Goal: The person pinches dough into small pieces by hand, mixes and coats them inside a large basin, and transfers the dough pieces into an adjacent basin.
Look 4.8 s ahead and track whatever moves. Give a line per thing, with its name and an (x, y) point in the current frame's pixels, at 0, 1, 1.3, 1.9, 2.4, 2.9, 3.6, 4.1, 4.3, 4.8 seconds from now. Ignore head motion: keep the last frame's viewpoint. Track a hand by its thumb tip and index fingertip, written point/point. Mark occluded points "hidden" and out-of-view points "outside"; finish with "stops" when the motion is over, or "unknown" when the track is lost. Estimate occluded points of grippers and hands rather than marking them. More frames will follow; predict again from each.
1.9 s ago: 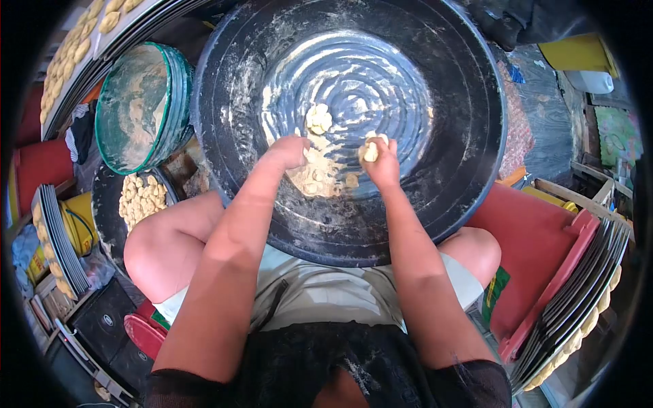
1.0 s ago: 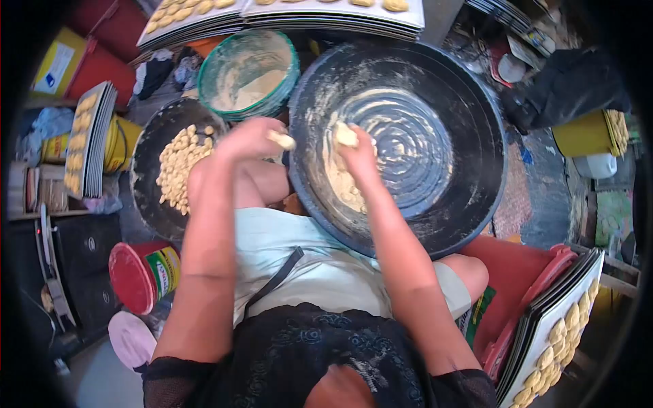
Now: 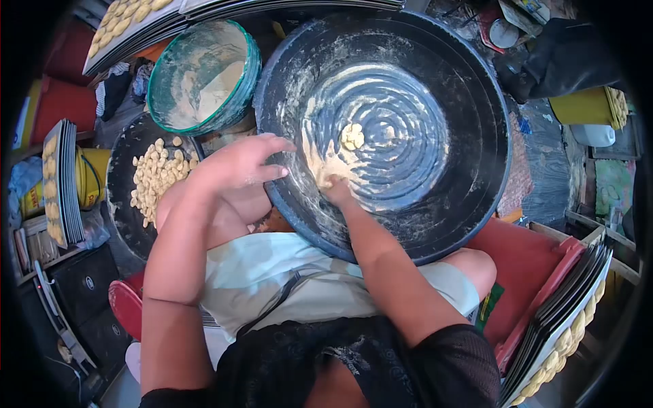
clump of pale dough pieces: (352, 137) (352, 137) (352, 137) (352, 137) (352, 137) (352, 137) (352, 137) (345, 136) (323, 173) (345, 144)
left hand: (283, 171)/(291, 148) (284, 176)/(293, 158) (288, 175)/(297, 156) (288, 178)/(296, 159) (296, 183)/(303, 162) (160, 94)/(138, 76) (278, 104)/(279, 91) (310, 118)/(313, 106) (318, 127)/(319, 116) (352, 146)/(351, 128)
right hand: (322, 191)/(331, 181) (349, 206)/(346, 201) (365, 189)/(373, 182) (335, 167)/(332, 158) (350, 215)/(350, 211) (176, 143)/(169, 121) (311, 169)/(312, 165) (339, 147)/(347, 130) (317, 177)/(318, 166) (339, 160)/(359, 114)

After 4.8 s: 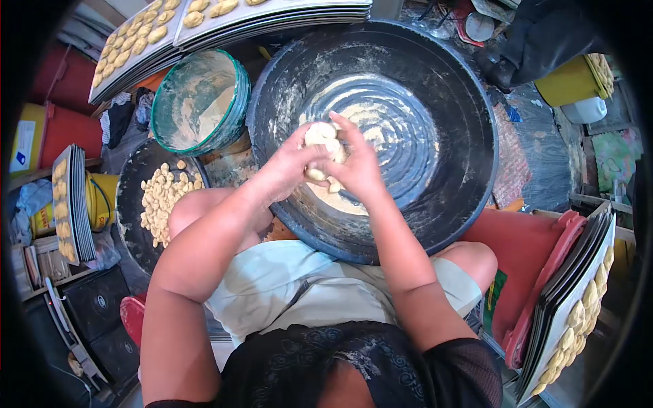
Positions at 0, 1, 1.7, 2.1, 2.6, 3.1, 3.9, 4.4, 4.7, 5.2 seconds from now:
clump of pale dough pieces: (323, 146) (346, 135) (335, 135) (349, 137) (339, 145) (333, 172) (317, 172) (330, 155) (331, 162) (337, 116)
left hand: (327, 144)/(328, 131) (340, 131)/(345, 123) (334, 110)/(343, 112) (350, 118)/(353, 120) (345, 113)/(356, 133) (363, 145)/(361, 114) (312, 115)/(315, 116) (311, 116)/(310, 111) (321, 125)/(319, 118) (325, 115)/(332, 95)
right hand: (319, 160)/(332, 117) (368, 123)/(366, 112) (357, 135)/(355, 122) (356, 140)/(360, 114) (375, 130)/(361, 126) (369, 130)/(375, 113) (311, 187)/(332, 175) (297, 171)/(300, 152) (320, 187)/(318, 186) (352, 127)/(347, 116)

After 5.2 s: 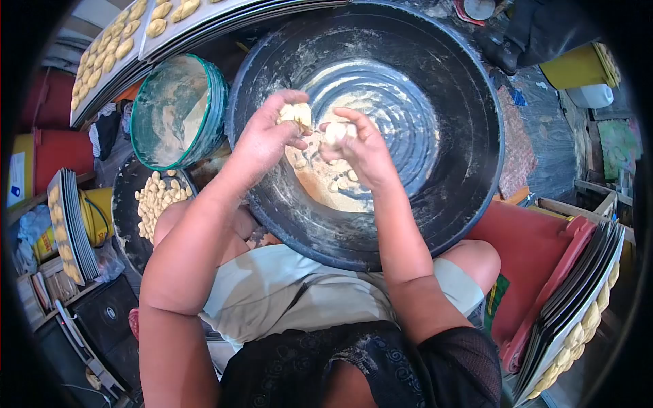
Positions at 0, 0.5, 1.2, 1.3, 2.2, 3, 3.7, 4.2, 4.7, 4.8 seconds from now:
clump of pale dough pieces: (316, 124) (330, 137) (326, 155) (318, 163) (346, 200) (333, 178) (326, 195) (335, 190) (321, 184) (335, 187)
left hand: (300, 128)/(308, 101) (311, 134)/(317, 106) (310, 154)/(307, 138) (307, 165)/(305, 140) (309, 189)/(309, 156) (309, 184)/(311, 156) (307, 185)/(309, 157) stops
right hand: (335, 136)/(330, 120) (356, 117)/(347, 109) (328, 177)/(340, 164) (315, 196)/(317, 181) (360, 179)/(364, 176) (347, 154)/(353, 146) (322, 196)/(325, 185) (329, 189)/(331, 179) (323, 186)/(319, 173) (339, 179)/(336, 170)

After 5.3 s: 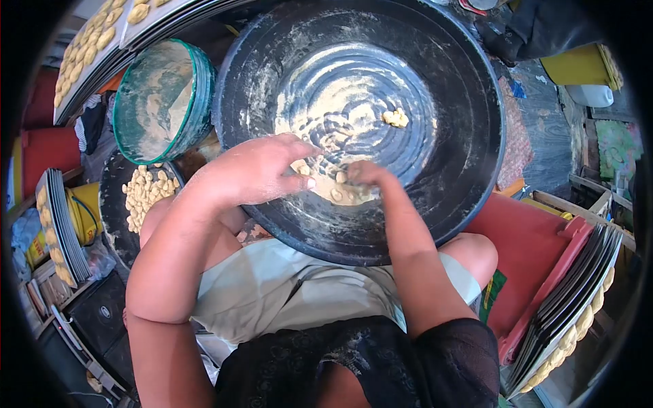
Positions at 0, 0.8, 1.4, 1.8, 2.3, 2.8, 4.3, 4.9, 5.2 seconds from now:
small clump of dough pieces: (395, 118) (395, 118) (395, 118) (395, 118) (395, 118) (395, 118) (400, 119) (332, 156) (340, 133)
left hand: (311, 185)/(316, 152) (291, 175)/(290, 142) (209, 128)/(206, 101) (248, 148)/(252, 120) (266, 152)/(272, 129) (269, 159)/(275, 137) (346, 158)/(350, 135) (329, 162)/(328, 133) (336, 117)/(331, 113)
right hand: (350, 182)/(345, 175) (363, 177)/(361, 167) (306, 159)/(314, 144) (325, 170)/(324, 167) (313, 170)/(312, 159) (310, 199)/(308, 191) (396, 114)/(408, 108) (331, 167)/(321, 160) (359, 135)/(358, 106)

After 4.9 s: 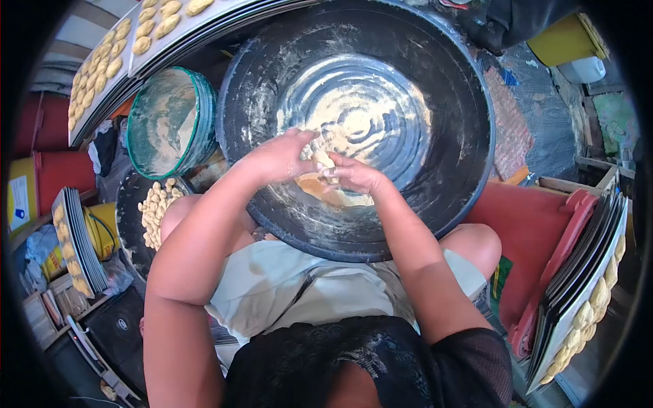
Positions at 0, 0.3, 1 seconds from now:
small clump of dough pieces: (319, 156) (318, 128) (307, 163)
left hand: (316, 161)/(315, 136) (313, 119)/(311, 117) (289, 164)/(292, 142)
right hand: (323, 169)/(316, 164) (340, 134)/(337, 109) (311, 151)/(312, 137)

